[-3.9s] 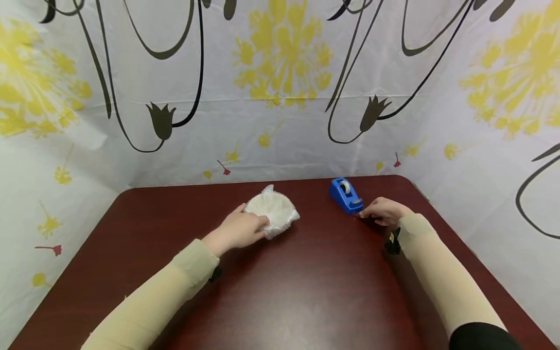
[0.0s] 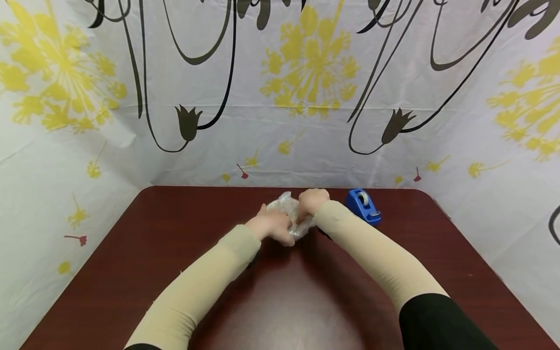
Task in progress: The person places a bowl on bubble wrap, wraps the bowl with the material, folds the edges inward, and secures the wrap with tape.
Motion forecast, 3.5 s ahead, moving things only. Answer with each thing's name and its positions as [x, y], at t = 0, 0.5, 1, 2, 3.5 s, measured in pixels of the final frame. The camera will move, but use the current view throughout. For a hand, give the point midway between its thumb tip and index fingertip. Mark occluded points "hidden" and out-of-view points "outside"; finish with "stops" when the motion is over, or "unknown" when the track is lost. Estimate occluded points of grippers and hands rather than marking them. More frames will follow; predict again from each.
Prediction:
left hand: [295, 238] [294, 238] [295, 232] [291, 219] [253, 185]
right hand: [306, 216] [306, 217] [307, 219] [311, 215] [331, 193]

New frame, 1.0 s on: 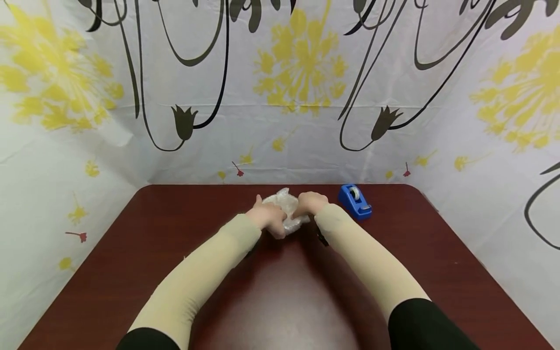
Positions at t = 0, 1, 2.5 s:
left hand: [289, 226] [285, 214] [248, 182]
right hand: [300, 214] [304, 209] [323, 189]

